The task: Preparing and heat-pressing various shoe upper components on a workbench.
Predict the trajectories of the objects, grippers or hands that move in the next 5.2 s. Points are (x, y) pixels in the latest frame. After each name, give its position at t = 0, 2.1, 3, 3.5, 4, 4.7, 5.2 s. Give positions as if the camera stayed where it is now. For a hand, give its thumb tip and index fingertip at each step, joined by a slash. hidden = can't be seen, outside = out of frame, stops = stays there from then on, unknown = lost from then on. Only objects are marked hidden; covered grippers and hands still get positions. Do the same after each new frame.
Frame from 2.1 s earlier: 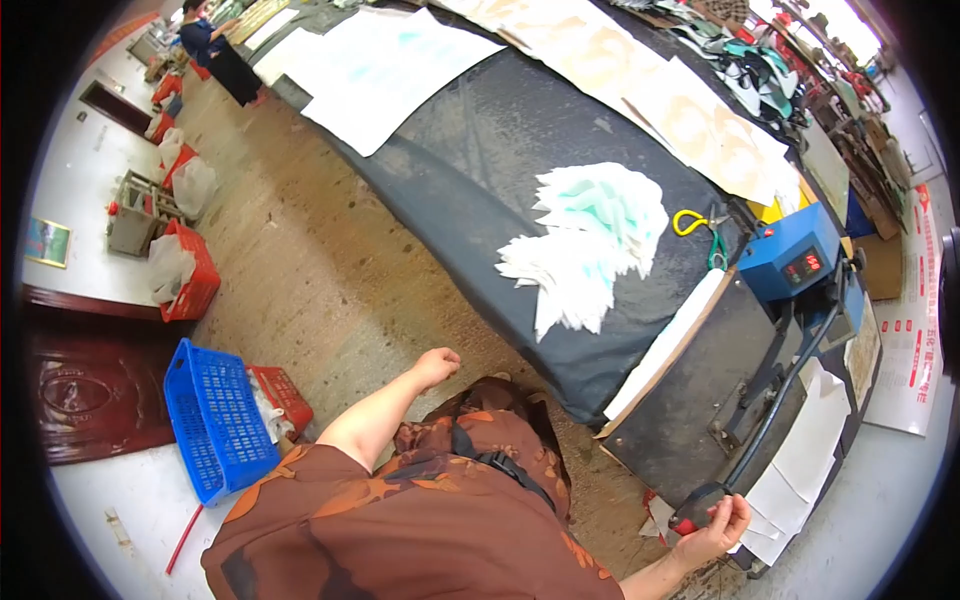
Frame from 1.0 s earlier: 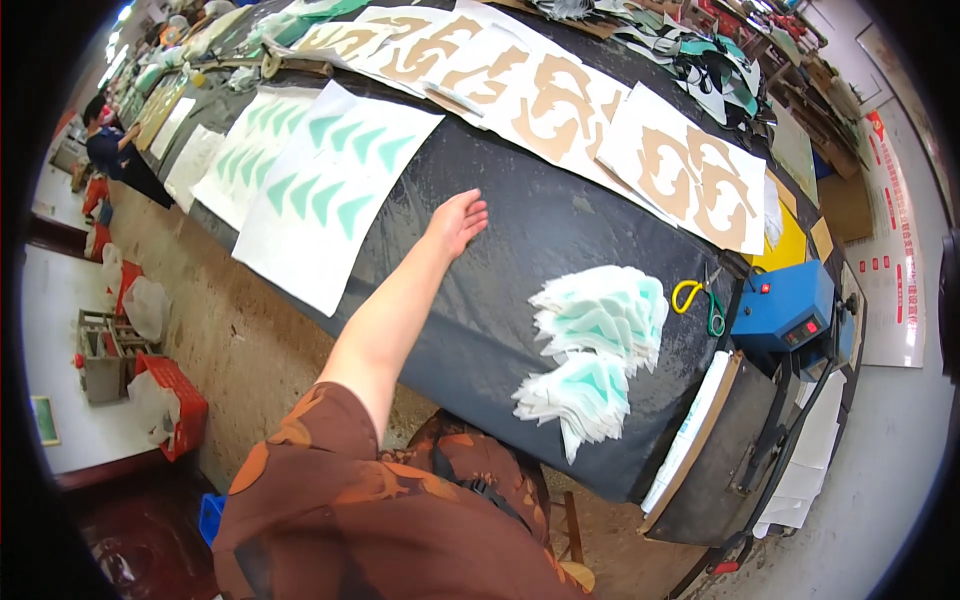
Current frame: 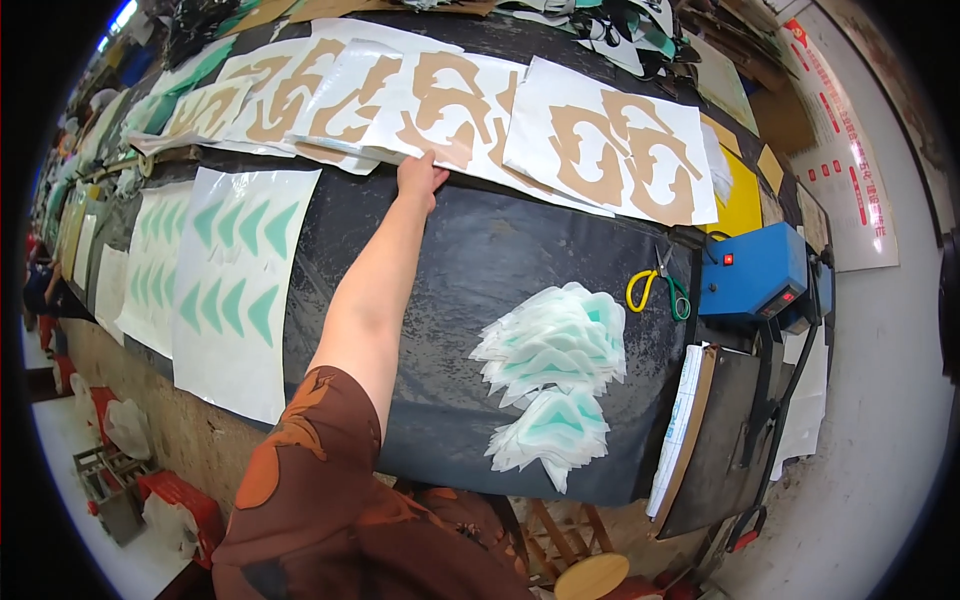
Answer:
white backing sheet with tan shoe pieces: (609, 144) (351, 177) (373, 451) (384, 405) (381, 391) stops
tan curved shoe upper piece: hidden hidden (472, 403) (472, 403) (472, 403) (468, 400) (450, 413)
right hand: (576, 591)/(575, 585) (622, 527)/(651, 490) (479, 424)/(476, 405) (504, 394)/(505, 382) (513, 368)/(511, 347) (504, 372)/(506, 365) (485, 397)/(488, 393)

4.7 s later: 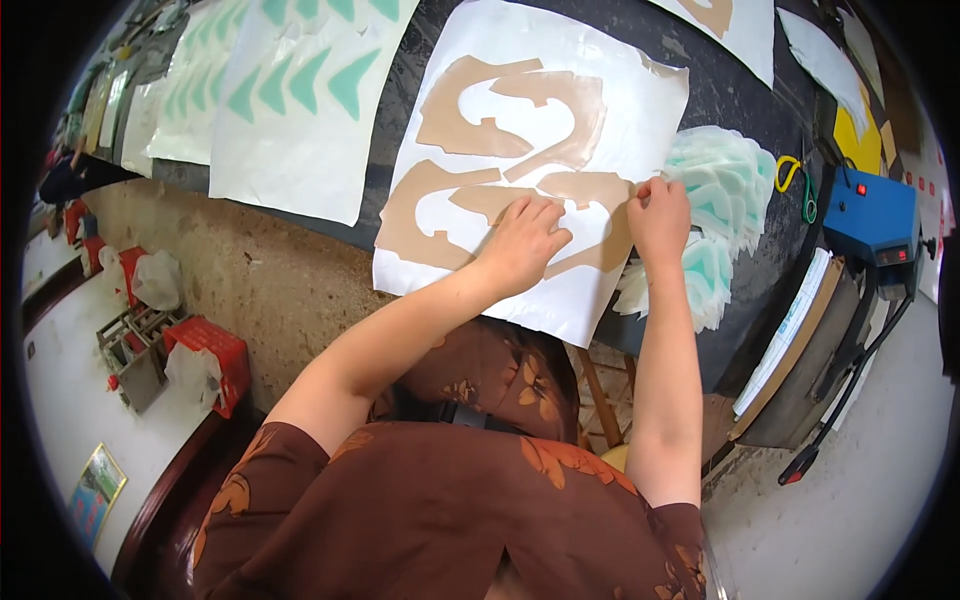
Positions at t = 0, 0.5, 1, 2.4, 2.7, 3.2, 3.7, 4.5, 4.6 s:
tan curved shoe upper piece: (615, 214) (612, 220) (531, 280) (617, 303) (643, 319) (630, 381) (534, 250) (538, 243) (539, 239)
left hand: (548, 245)/(563, 237) (549, 247)/(565, 237) (509, 168)/(553, 197) (584, 232)/(589, 211) (524, 263)/(545, 255) (517, 268)/(540, 256) (454, 195)/(501, 252) (473, 294)/(467, 282) (488, 269)/(489, 254)
right hand: (643, 200)/(647, 193) (633, 217)/(636, 214) (597, 343)/(601, 337) (615, 322)/(623, 310) (638, 346)/(648, 331) (616, 423)/(635, 415) (559, 240)/(558, 240) (555, 227)/(572, 216) (559, 224)/(574, 215)

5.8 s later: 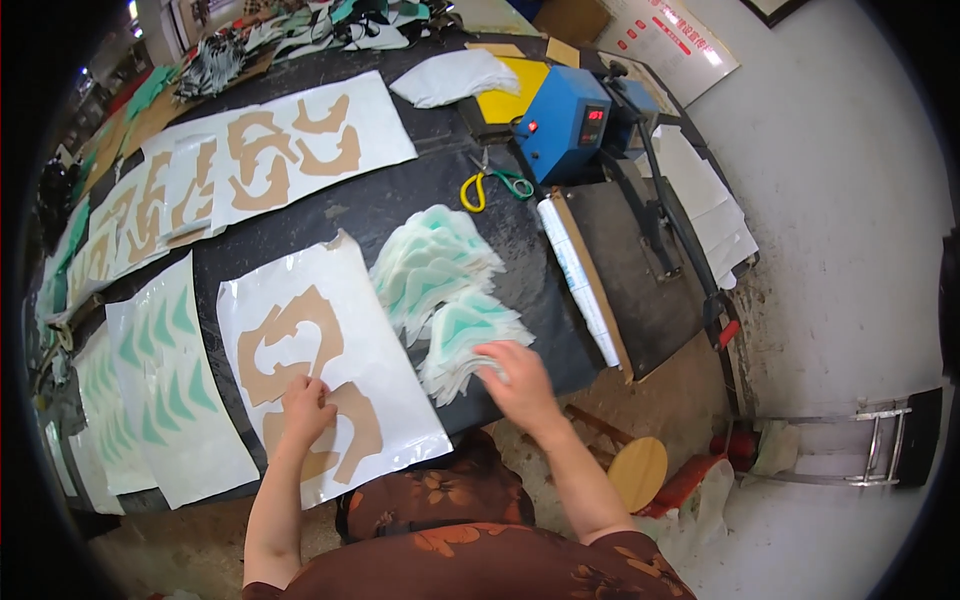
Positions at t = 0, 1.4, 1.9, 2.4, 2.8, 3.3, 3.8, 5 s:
tan curved shoe upper piece: (360, 423) (280, 436) (327, 334) (315, 331) (295, 353) (329, 310) stops
tan curved shoe upper piece: (360, 426) (283, 441) (329, 337) (317, 334) (297, 356) (331, 314) stops
left hand: (330, 409)/(325, 395) (286, 436)/(294, 418) (314, 313)/(320, 304) (297, 322)/(323, 272) (289, 365)/(310, 299) (268, 301)/(270, 282) (244, 368)/(232, 365) (493, 424)/(490, 412)
right hand: (484, 370)/(482, 353) (388, 410)/(365, 400) (384, 414)/(365, 401) (369, 402)/(356, 372) (305, 361)/(308, 368) (333, 314)/(341, 307) (348, 431)/(341, 425) (700, 336)/(705, 332)

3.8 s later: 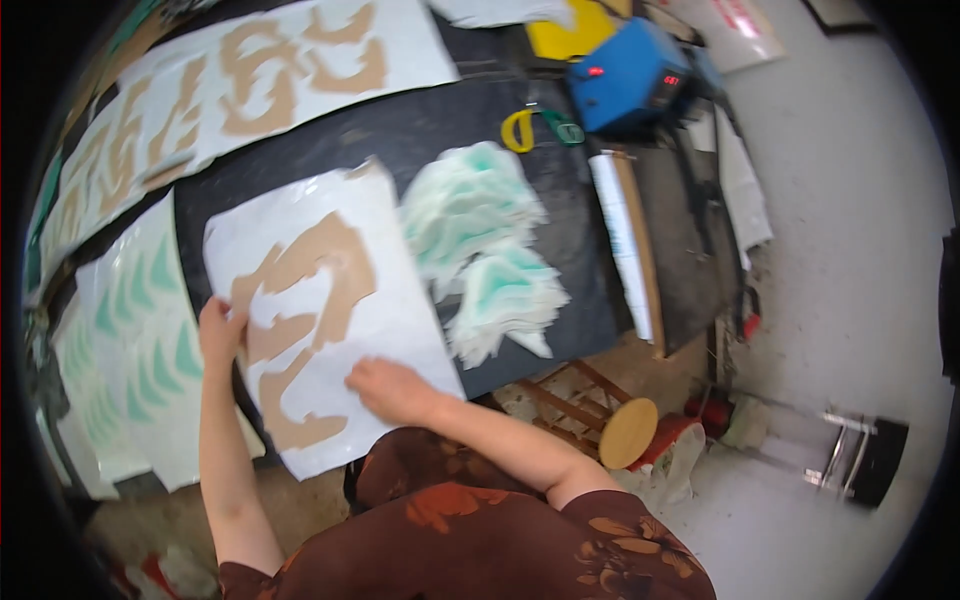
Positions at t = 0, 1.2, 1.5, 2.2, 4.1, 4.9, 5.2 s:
heat press upper plate with lever handle: (682, 240) (682, 242) (688, 241) (680, 226) (743, 205) stops
white sheet with green chevron pieces: (622, 247) (622, 247) (622, 247) (622, 247) (622, 247) (697, 276) (707, 274)
left hand: (239, 316)/(224, 312) (516, 380)/(514, 367) (478, 433)/(470, 427) (741, 344)/(768, 323) (615, 317)/(590, 299) (640, 331)/(659, 305) (658, 309)/(667, 300)
right hand: (367, 392)/(358, 385) (728, 324)/(734, 321) (731, 325)/(735, 320) (724, 316)/(728, 310) (802, 285)/(795, 273) (734, 270)/(735, 261) (750, 262)/(756, 248)

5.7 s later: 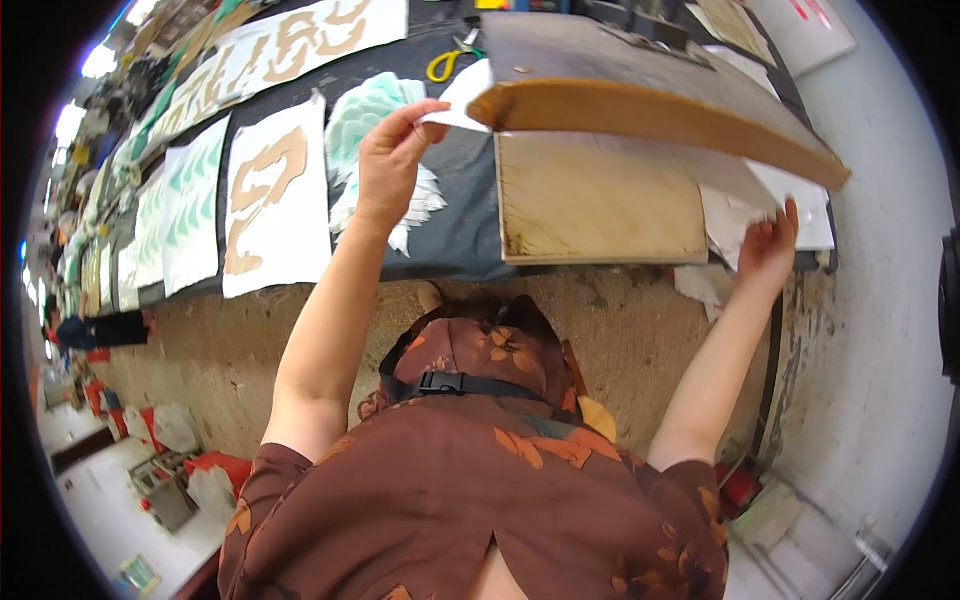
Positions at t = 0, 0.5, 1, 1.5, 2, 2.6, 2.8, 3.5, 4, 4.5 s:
white sheet with green chevron pieces: (615, 142) (473, 210) (198, 317) (163, 273) (149, 237) (129, 251) (125, 249) (123, 261) (136, 258) (141, 256)
left hand: (437, 125)/(445, 109) (354, 229)/(354, 209) (143, 325)/(140, 318) (111, 336)/(112, 327) (94, 321)/(94, 314) (100, 322)/(101, 315) (100, 321)/(102, 315) (110, 319)/(112, 314) (119, 310)/(121, 307) (124, 310)/(127, 307)
right hand: (781, 217)/(787, 202) (787, 302)/(791, 284) (607, 135)/(613, 106) (230, 45)/(231, 43) (170, 70)/(170, 67) (125, 107)/(127, 102) (110, 121)/(112, 116) (96, 197)/(99, 195) (106, 206)/(108, 204) (106, 211)/(108, 209)

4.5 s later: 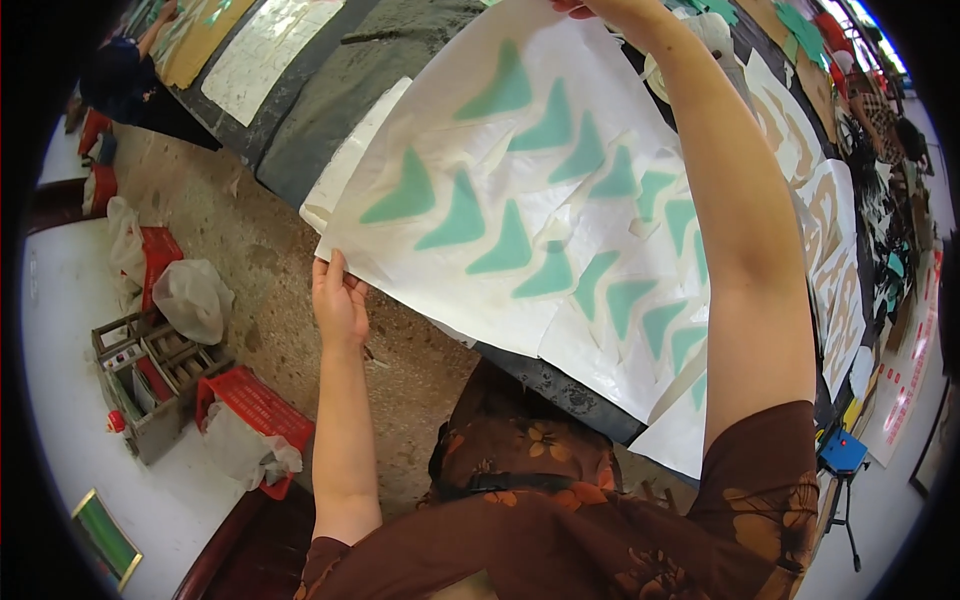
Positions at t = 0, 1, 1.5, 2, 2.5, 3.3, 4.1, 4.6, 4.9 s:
left hand: (337, 251)/(340, 237) (358, 244)/(342, 224) (535, 277)/(555, 246) (536, 272)/(555, 235) (531, 263)/(556, 236) (452, 189)/(460, 170) (451, 178)/(459, 163) (543, 220)/(566, 197) (609, 231)/(624, 212)
right hand: outside (631, 229)/(626, 224) (575, 208)/(556, 192) (574, 204)/(562, 189) (615, 146)/(605, 127) (634, 163)/(620, 141) (548, 241)/(538, 218) (583, 324)/(574, 300) (613, 453)/(610, 441)

